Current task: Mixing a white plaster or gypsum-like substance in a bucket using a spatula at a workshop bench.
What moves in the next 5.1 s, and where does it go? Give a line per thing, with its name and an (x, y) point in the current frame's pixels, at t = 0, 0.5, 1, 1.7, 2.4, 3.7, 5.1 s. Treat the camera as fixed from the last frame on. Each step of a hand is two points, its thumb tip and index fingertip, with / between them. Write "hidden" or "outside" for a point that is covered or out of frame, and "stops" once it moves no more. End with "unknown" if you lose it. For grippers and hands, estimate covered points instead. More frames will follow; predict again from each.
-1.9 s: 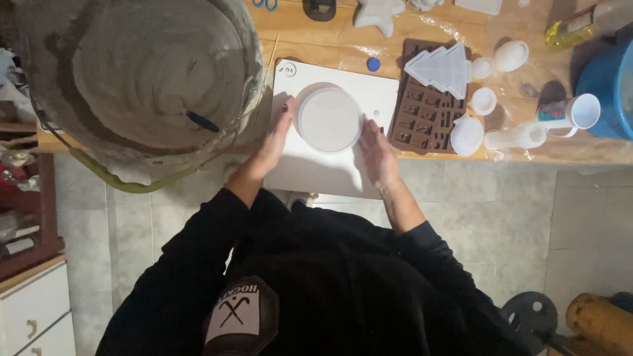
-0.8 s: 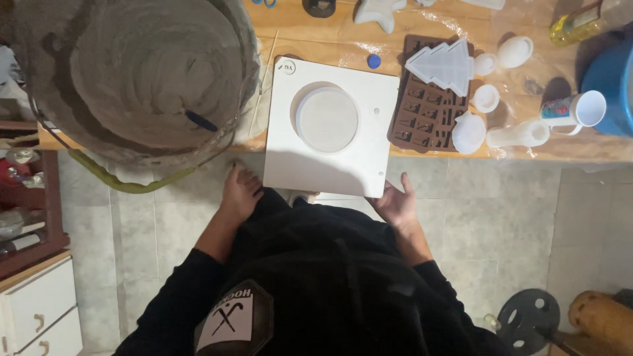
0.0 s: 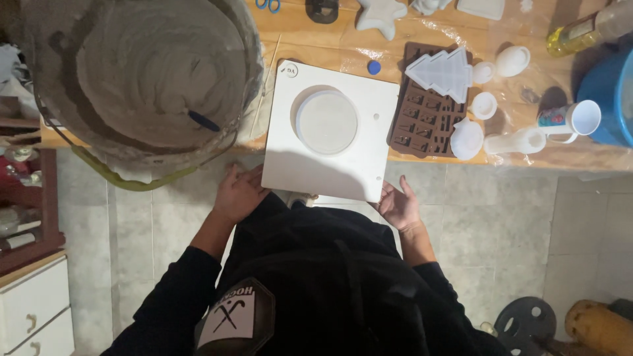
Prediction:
white square board: (330, 131) (328, 136) (366, 131) outside outside outside (627, 297)
round plaster-filled silicone mold: (326, 121) (324, 126) (367, 114) outside outside outside (597, 287)
left hand: (237, 167)/(266, 166) (271, 181)/(278, 169) (287, 165)/(297, 153) outside unknown
right hand: (404, 176)/(371, 179) (369, 197)/(363, 180) (399, 210)/(397, 195) outside outside outside (560, 328)/(569, 285)

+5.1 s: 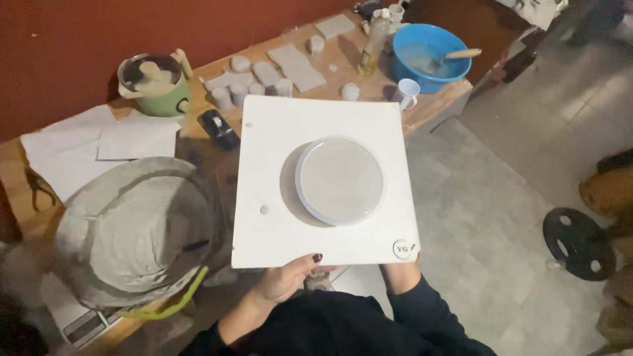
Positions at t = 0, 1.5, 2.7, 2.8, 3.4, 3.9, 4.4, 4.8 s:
white square board: (324, 180) (307, 199) (274, 186) (276, 187) (254, 181) stops
round plaster-filled silicone mold: (339, 181) (313, 198) (277, 183) (280, 185) (257, 176) stops
thin wooden skewer: hidden hidden (235, 215) (235, 215) (275, 204) (319, 191) (324, 170) (324, 171)
left hand: (314, 262)/(327, 245) (313, 271)/(322, 258) (309, 253)/(314, 250) (304, 270)/(305, 271) (266, 243)/(263, 248) (293, 229)/(288, 222) (301, 244)/(297, 233) (304, 242)/(298, 233)
right hand: (422, 191)/(406, 170) (409, 211)/(377, 212) (340, 195)/(335, 194) (344, 191)/(343, 190) (328, 207)/(327, 207) (306, 224)/(304, 229) (312, 190)/(311, 190) (311, 191)/(310, 190)

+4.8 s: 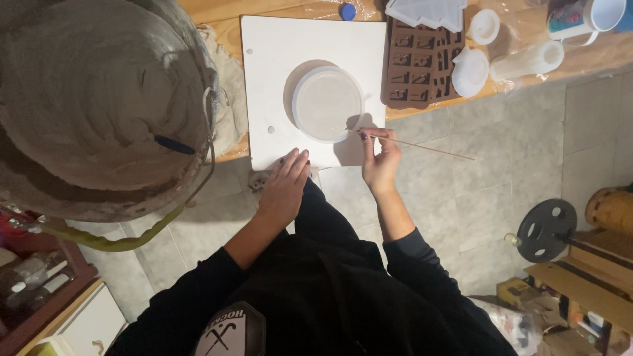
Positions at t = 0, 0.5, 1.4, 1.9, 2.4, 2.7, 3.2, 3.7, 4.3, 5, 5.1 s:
thin wooden skewer: (410, 144) (403, 145) (400, 146) (399, 145) (432, 151) (273, 140) hidden hidden (228, 83) stops
left hand: (306, 181)/(307, 163) (307, 182)/(308, 163) (308, 182)/(310, 162) (304, 182)/(310, 161) (303, 185)/(308, 161) (289, 211)/(296, 198) (265, 206)/(265, 192) (267, 209)/(267, 193) (264, 206)/(264, 190) (258, 160)/(261, 150) (257, 147)/(266, 141)
right hand: (365, 134)/(364, 132) (359, 135)/(357, 130) (354, 136)/(353, 131) (352, 135)/(352, 130) (380, 130)/(378, 124) (278, 139)/(276, 132) (315, 178)/(303, 180) (401, 151)/(367, 142) (402, 157)/(366, 145) (398, 154)/(358, 144) (393, 153)/(359, 144)

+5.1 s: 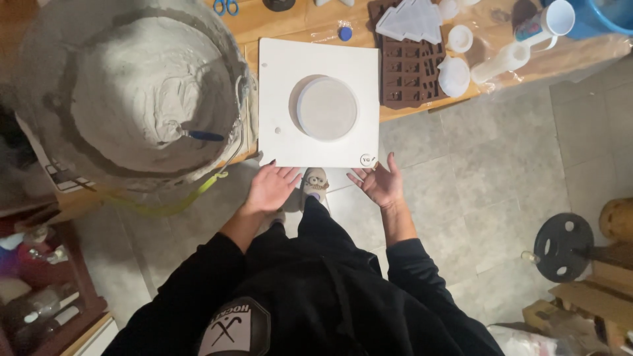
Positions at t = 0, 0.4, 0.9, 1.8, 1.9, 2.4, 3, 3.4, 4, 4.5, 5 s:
white square board: (319, 104) (319, 104) (319, 109) (315, 117) stops
round plaster-filled silicone mold: (326, 109) (326, 109) (326, 109) (326, 109) (326, 109) (326, 109) (328, 117) (327, 123) stops
left hand: (273, 163)/(281, 158) (259, 159)/(276, 152) (250, 160)/(277, 162) (275, 192)/(281, 200) (280, 173)/(288, 171) (276, 113)/(282, 99) (291, 117)/(291, 112) (296, 121)/(297, 119) (285, 124)/(286, 122) (288, 123)/(288, 121) (294, 121)/(295, 120)
right hand: (392, 151)/(361, 149) (389, 156)/(367, 157) (390, 158)/(369, 157) (404, 160)/(399, 157) (407, 151)/(402, 146) (396, 122)/(389, 104) (371, 122)/(367, 122) (361, 126)/(360, 127) (358, 131)/(357, 131) stops

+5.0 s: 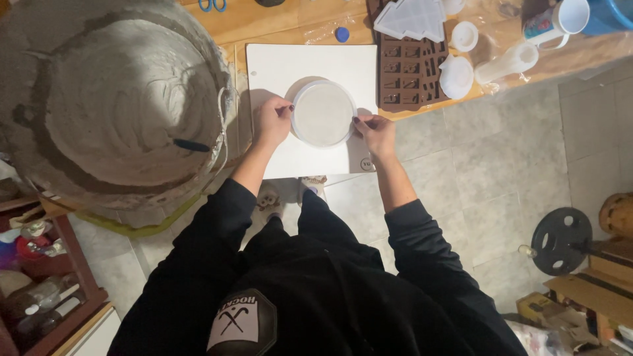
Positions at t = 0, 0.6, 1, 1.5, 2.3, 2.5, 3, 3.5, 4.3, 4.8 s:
round plaster-filled silicone mold: (323, 114) (311, 113) stops
left hand: (291, 106)/(292, 105) (274, 122)/(275, 114) (268, 177)/(268, 169) (269, 182)/(268, 175) (258, 194)/(257, 187) (252, 199)/(251, 192) (245, 199)/(245, 192) (256, 180)/(258, 175) (281, 123)/(280, 123) (278, 100)/(274, 102)
right hand: (356, 119)/(356, 121) (365, 125)/(362, 119) (302, 125)/(307, 97) (293, 131)/(297, 105) (287, 166)/(289, 150) (246, 174)/(242, 140) (247, 167)/(249, 132) (314, 173)/(312, 168) (345, 101)/(343, 101) (344, 117)/(344, 119)

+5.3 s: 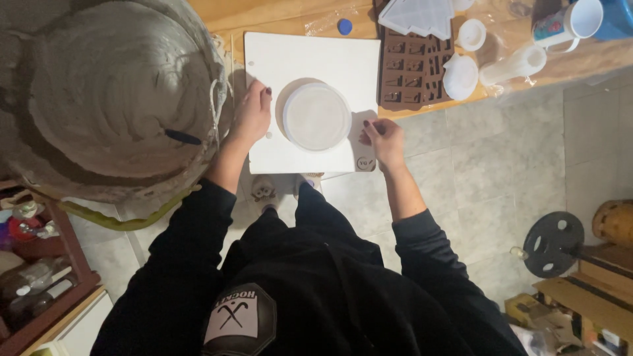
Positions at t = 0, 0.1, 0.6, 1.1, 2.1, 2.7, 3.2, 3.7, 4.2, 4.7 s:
round plaster-filled silicone mold: (315, 117) (315, 117) (320, 118) (359, 106) outside outside outside outside outside outside
left hand: (271, 95)/(270, 96) (271, 96)/(270, 96) (291, 98)/(289, 97) (327, 79)/(323, 79) outside outside outside outside outside outside
right hand: (367, 122)/(366, 125) (367, 126)/(366, 128) (355, 134)/(353, 134) (400, 122)/(397, 122) outside outside outside outside outside outside

